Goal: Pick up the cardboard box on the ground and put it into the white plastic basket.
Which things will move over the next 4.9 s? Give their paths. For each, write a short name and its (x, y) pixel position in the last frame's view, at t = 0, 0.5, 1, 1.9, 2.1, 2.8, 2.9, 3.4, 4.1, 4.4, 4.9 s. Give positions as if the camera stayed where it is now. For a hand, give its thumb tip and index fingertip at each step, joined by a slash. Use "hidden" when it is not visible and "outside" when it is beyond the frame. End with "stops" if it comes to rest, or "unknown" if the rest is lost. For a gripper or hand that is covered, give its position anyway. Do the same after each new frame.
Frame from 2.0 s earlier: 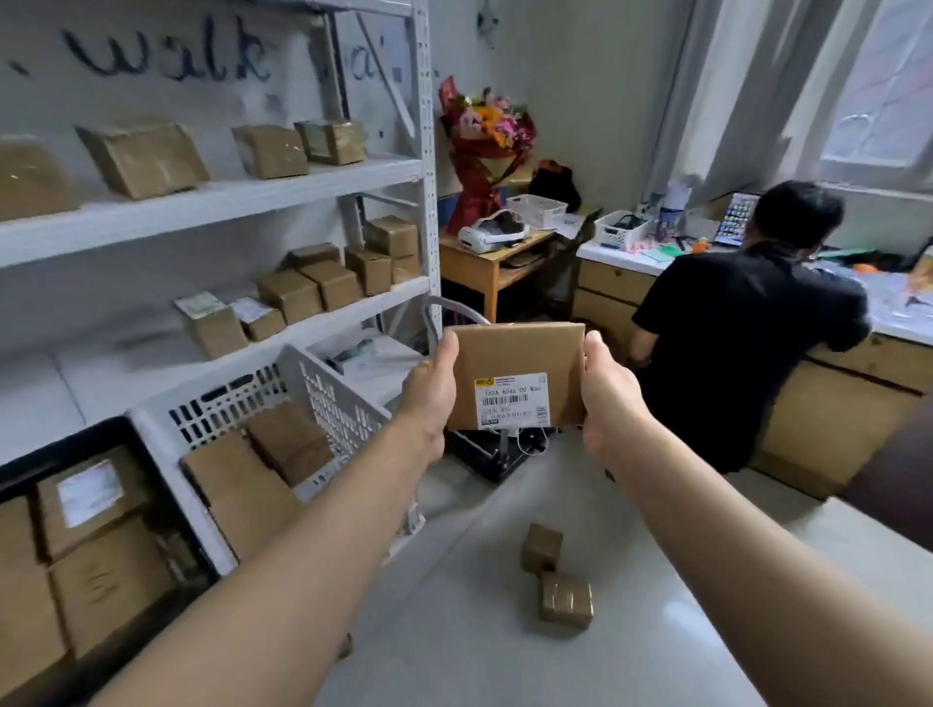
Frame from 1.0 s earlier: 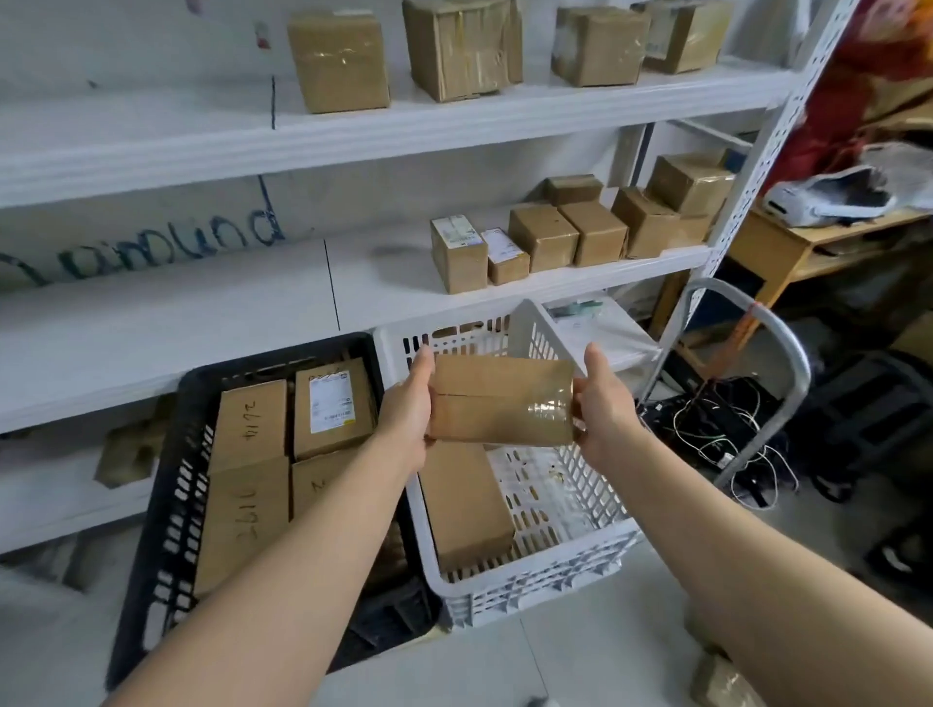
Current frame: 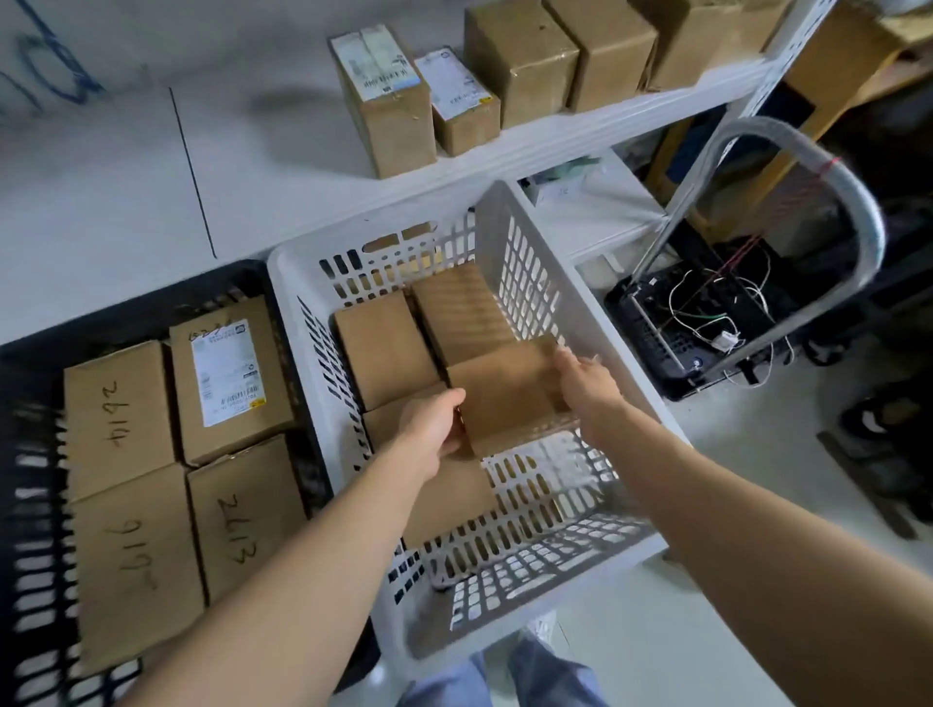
small taped cardboard box with label: (510, 394) (520, 409) (511, 400) (532, 435) (531, 436) (525, 429) (510, 414) (513, 413) (532, 433) (526, 433) (531, 421)
left hand: (462, 391)/(460, 398) (479, 385)/(485, 395) (478, 387)/(474, 396) (492, 403)/(484, 413) (492, 404)/(481, 412) (487, 407)/(477, 418) (486, 411)/(474, 420) (503, 416)/(465, 414) (503, 415)/(500, 423) (499, 424)/(483, 426) (495, 410)/(477, 403)
right hand: (565, 342)/(561, 362) (556, 365)/(563, 395) (542, 370)/(542, 385) (562, 397)/(565, 382) (562, 400)/(562, 380) (547, 391)/(554, 381) (531, 389)/(536, 366) (532, 377)/(544, 363) (526, 379)/(540, 366) (534, 384)/(543, 363) (544, 369)/(545, 364)

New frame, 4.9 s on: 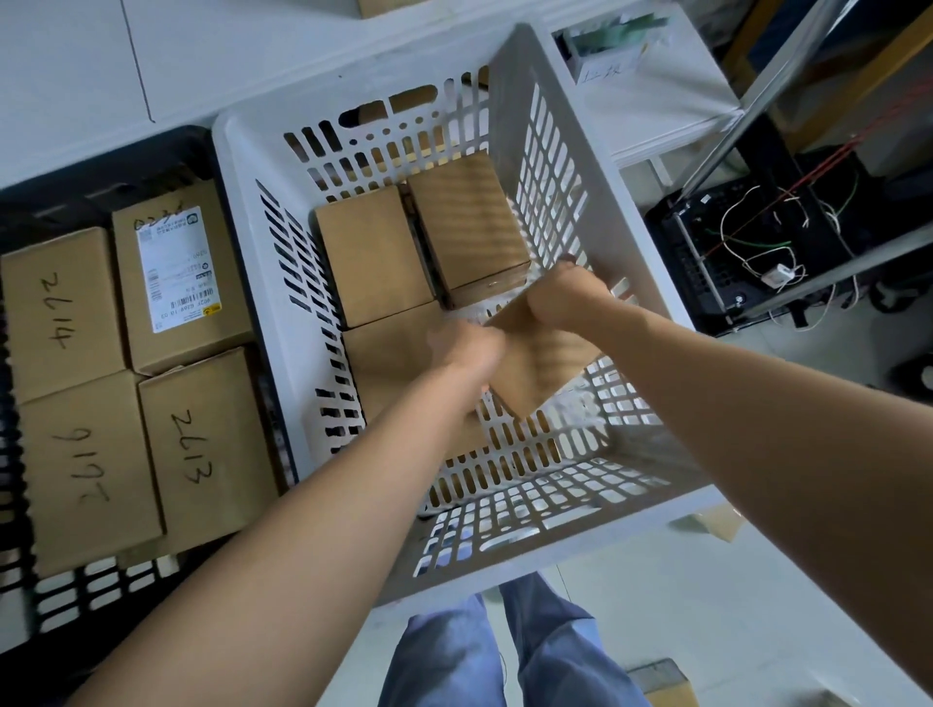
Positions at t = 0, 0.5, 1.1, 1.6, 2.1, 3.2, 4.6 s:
small taped cardboard box with label: (536, 353) (521, 347) (523, 374) (510, 355) (495, 338) (506, 371) (506, 371)
left hand: (492, 337)/(473, 327) (473, 291)/(474, 279) (495, 342)/(483, 315) (488, 343)/(478, 322) (468, 344)/(460, 324) (666, 205)/(669, 224) outside
right hand: (556, 293)/(560, 286) (546, 289)/(559, 305) (540, 328)/(552, 369) (527, 328)/(527, 336) (523, 366)/(529, 359) (891, 219)/(709, 279) outside

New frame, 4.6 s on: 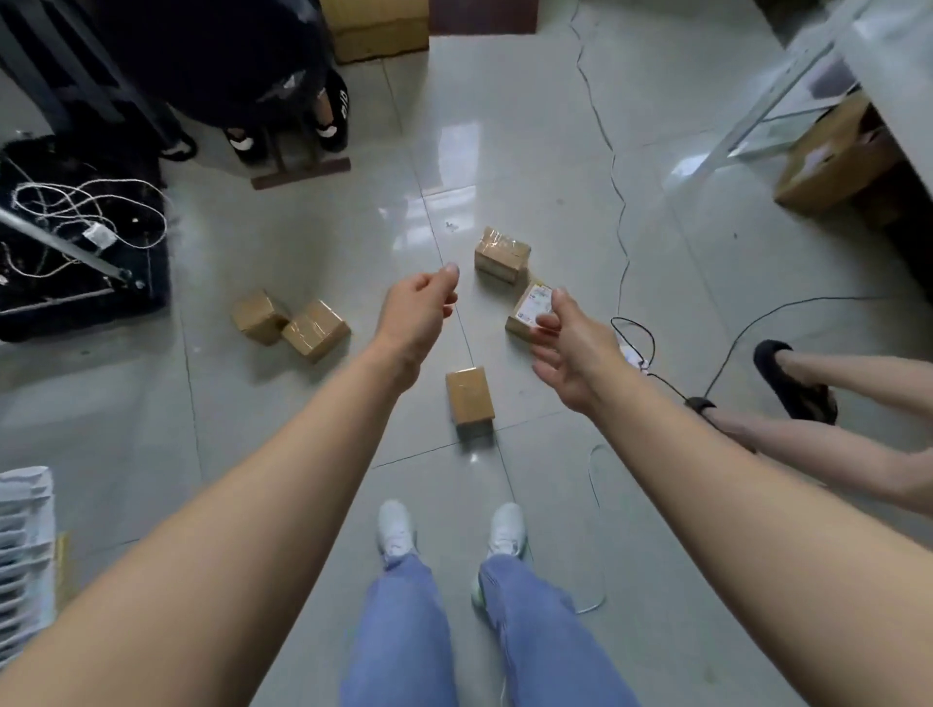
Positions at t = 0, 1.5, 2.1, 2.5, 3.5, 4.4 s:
small taped cardboard box: (469, 396) (477, 357) (370, 222) (137, 285) outside outside
left hand: (452, 264)/(459, 286) (457, 323)/(457, 337) (244, 178)/(288, 224) outside outside outside
right hand: (546, 290)/(530, 320) (511, 336)/(503, 348) (448, 128)/(430, 168) (80, 78)/(161, 191) outside outside

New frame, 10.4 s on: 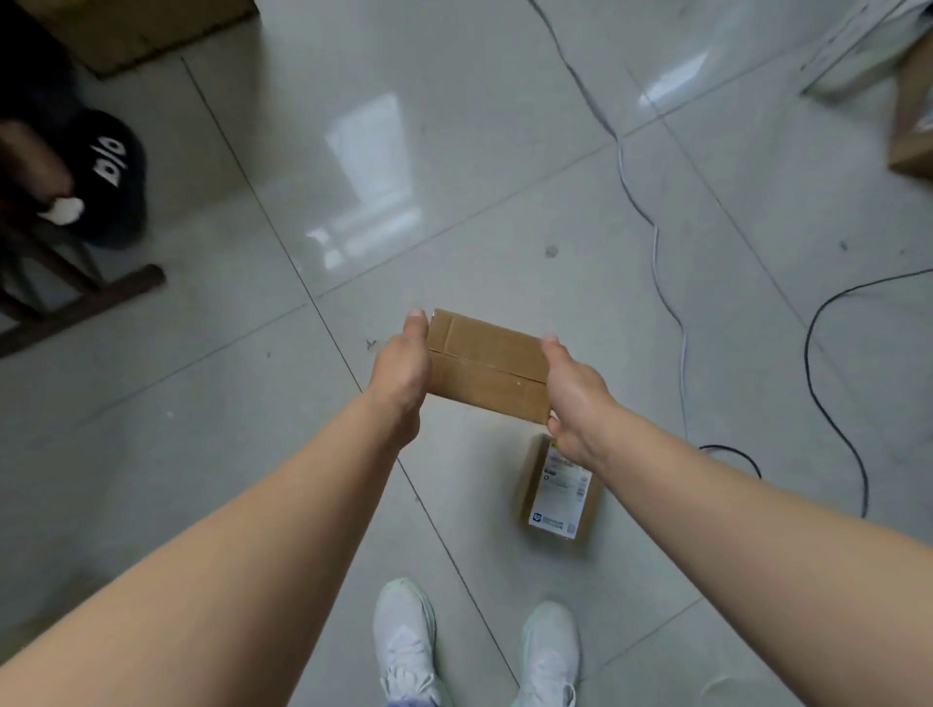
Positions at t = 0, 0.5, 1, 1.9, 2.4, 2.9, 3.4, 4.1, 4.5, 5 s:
small taped cardboard box: (488, 366) outside hidden hidden hidden hidden hidden hidden hidden hidden

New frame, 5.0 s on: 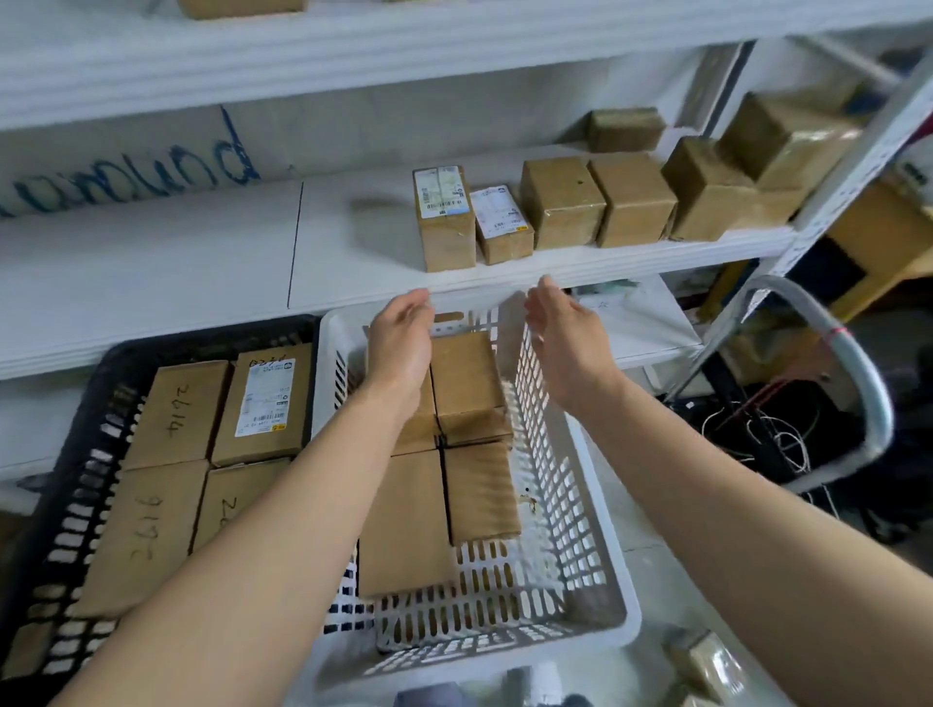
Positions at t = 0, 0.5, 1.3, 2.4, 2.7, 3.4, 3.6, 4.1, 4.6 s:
left hand: (426, 304)/(430, 289) (814, 332)/(840, 335) unknown
right hand: (543, 280)/(517, 312) (918, 368)/(837, 375) unknown

